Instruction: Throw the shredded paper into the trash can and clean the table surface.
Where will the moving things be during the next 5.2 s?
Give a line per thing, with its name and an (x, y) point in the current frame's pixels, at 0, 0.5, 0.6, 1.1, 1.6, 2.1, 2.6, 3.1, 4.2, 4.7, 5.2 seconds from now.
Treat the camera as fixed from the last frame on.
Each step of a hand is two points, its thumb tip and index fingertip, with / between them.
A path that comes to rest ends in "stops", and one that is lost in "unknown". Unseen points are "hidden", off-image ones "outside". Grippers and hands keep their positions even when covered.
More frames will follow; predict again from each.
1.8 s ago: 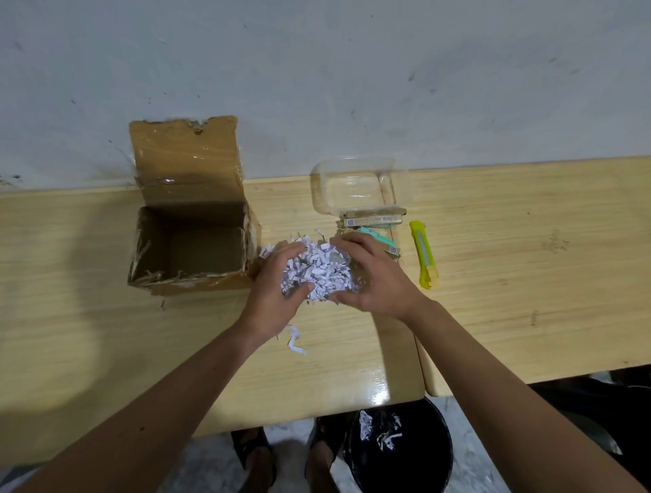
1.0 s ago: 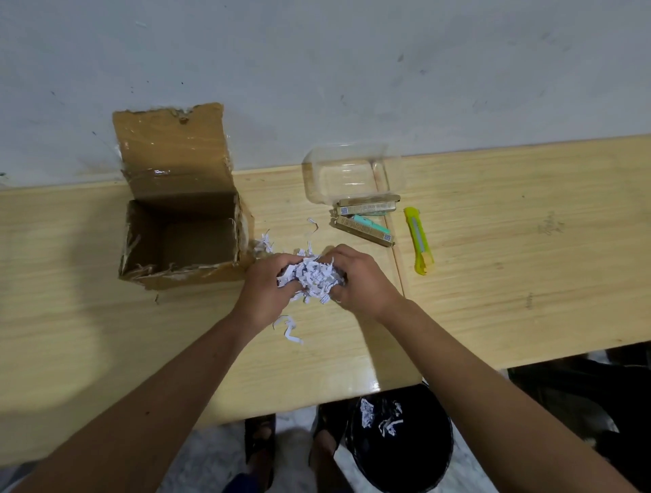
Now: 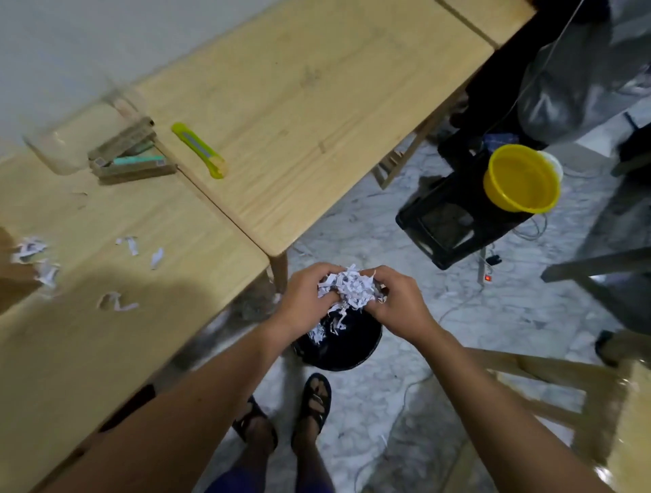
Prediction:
large clump of shredded paper: (350, 287) (341, 317) (335, 323) (325, 324) stops
small bunch of paper shreds: (36, 261) (36, 261) (36, 261) (36, 261) (36, 261) (36, 261) (60, 259) (84, 243) (111, 271) (111, 281) (116, 281)
left hand: (339, 295)/(342, 272) (356, 326)/(355, 300) (356, 326)/(355, 301) (321, 297)/(317, 267) (95, 307)/(56, 281) (70, 324)/(31, 306) (64, 323)/(30, 306) (63, 322)/(29, 305) (61, 323)/(29, 306) (65, 323)/(31, 306) (66, 324)/(31, 306)
right hand: (365, 300)/(357, 280) (379, 334)/(377, 307) (378, 333)/(377, 307) (353, 302)/(353, 282) (139, 287)/(133, 245) (105, 303)/(89, 278) (43, 301)/(24, 243) (63, 258)/(51, 242) (89, 295)/(57, 266) (109, 294)/(82, 290) (100, 293)/(75, 287)

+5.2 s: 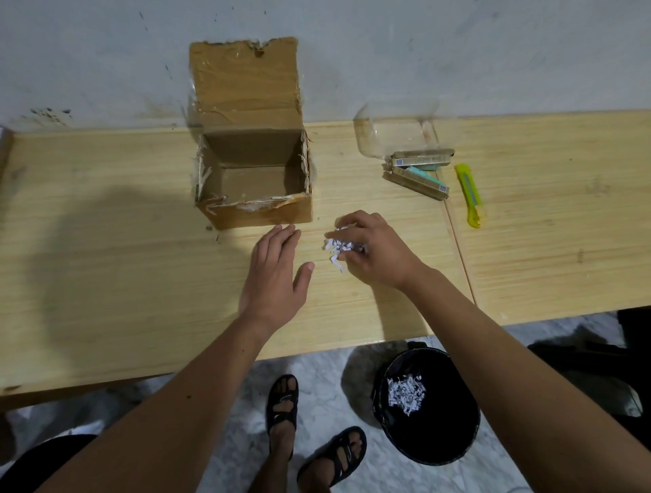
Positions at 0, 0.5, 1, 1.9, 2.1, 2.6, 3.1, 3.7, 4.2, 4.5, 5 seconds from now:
small bunch of paper shreds: (339, 249) (352, 270) (459, 310) (493, 411) hidden hidden hidden hidden hidden hidden hidden
tiny white paper scrap: hidden hidden (432, 265) (432, 265) (432, 265) (432, 265) (412, 293) hidden hidden hidden hidden
left hand: (308, 261)/(294, 232) (307, 263)/(305, 239) (402, 277)/(418, 260) (460, 301)/(465, 275) (454, 297)/(461, 274) (384, 270)/(394, 247) (386, 269)/(393, 247) (452, 286)/(459, 260) (458, 291)/(461, 266) (455, 289)/(464, 260) (339, 184)/(340, 145)
right hand: (340, 255)/(328, 239) (363, 268)/(356, 263) (464, 314)/(459, 306) (504, 414)/(508, 404) (507, 379)/(510, 369) (473, 310)/(479, 293) (410, 300)/(415, 285) (490, 364)/(491, 358) (503, 429)/(506, 423) (507, 407)/(515, 403) (407, 227)/(418, 209)

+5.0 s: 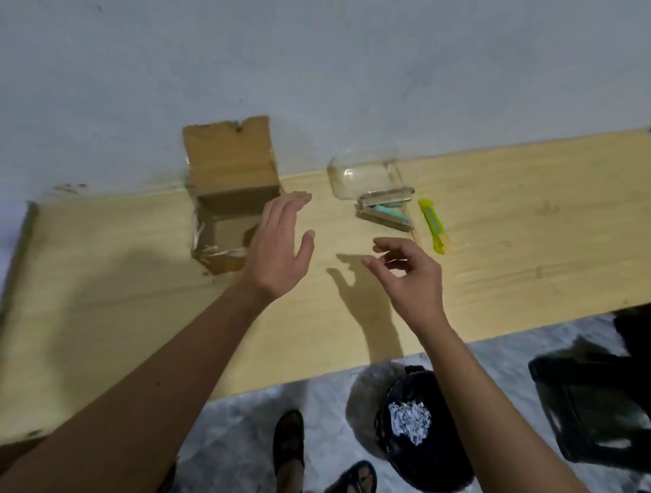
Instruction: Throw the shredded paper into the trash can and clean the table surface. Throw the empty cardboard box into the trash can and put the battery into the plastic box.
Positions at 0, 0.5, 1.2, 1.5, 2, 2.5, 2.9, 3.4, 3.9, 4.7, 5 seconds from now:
brown cardboard box: (232, 215) (265, 219) (262, 236) (290, 229) (462, 298) (464, 410) (423, 424) stops
bunch of brown and teal battery packs: (386, 208) (386, 208) (386, 208) (386, 208) (386, 208) (386, 208) (386, 208) (386, 208) (386, 208) (373, 215) (376, 209)
left hand: (307, 230)/(305, 198) (203, 198)/(189, 179) (206, 220)/(189, 199) (250, 215)/(226, 191) (485, 289)/(468, 249) (528, 431)/(495, 376) (511, 416)/(484, 366) (445, 297)/(436, 261) (337, 240)/(325, 213) (315, 233)/(307, 209) (315, 231)/(308, 209)
right hand: (367, 260)/(376, 245) (247, 186)/(277, 162) (270, 208)/(279, 186) (307, 208)/(318, 191) (564, 329)/(580, 312) (575, 473)/(601, 465) (551, 472)/(576, 460) (490, 336)/(510, 317) (391, 239)/(404, 217) (369, 231)/(378, 206) (370, 227)/(380, 202)

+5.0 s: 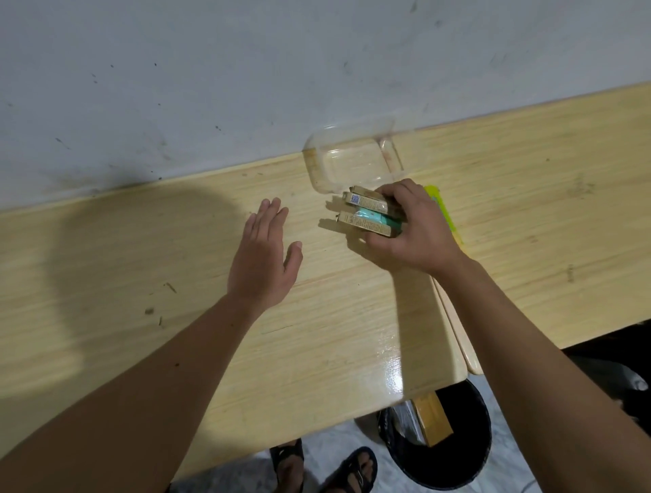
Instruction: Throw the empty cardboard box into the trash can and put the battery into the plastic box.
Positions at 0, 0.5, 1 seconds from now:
bunch of brown and teal battery packs: (371, 211) (353, 153) (350, 163)
right hand: (365, 237)/(376, 200) (358, 173)/(358, 136) (362, 151)/(358, 125)

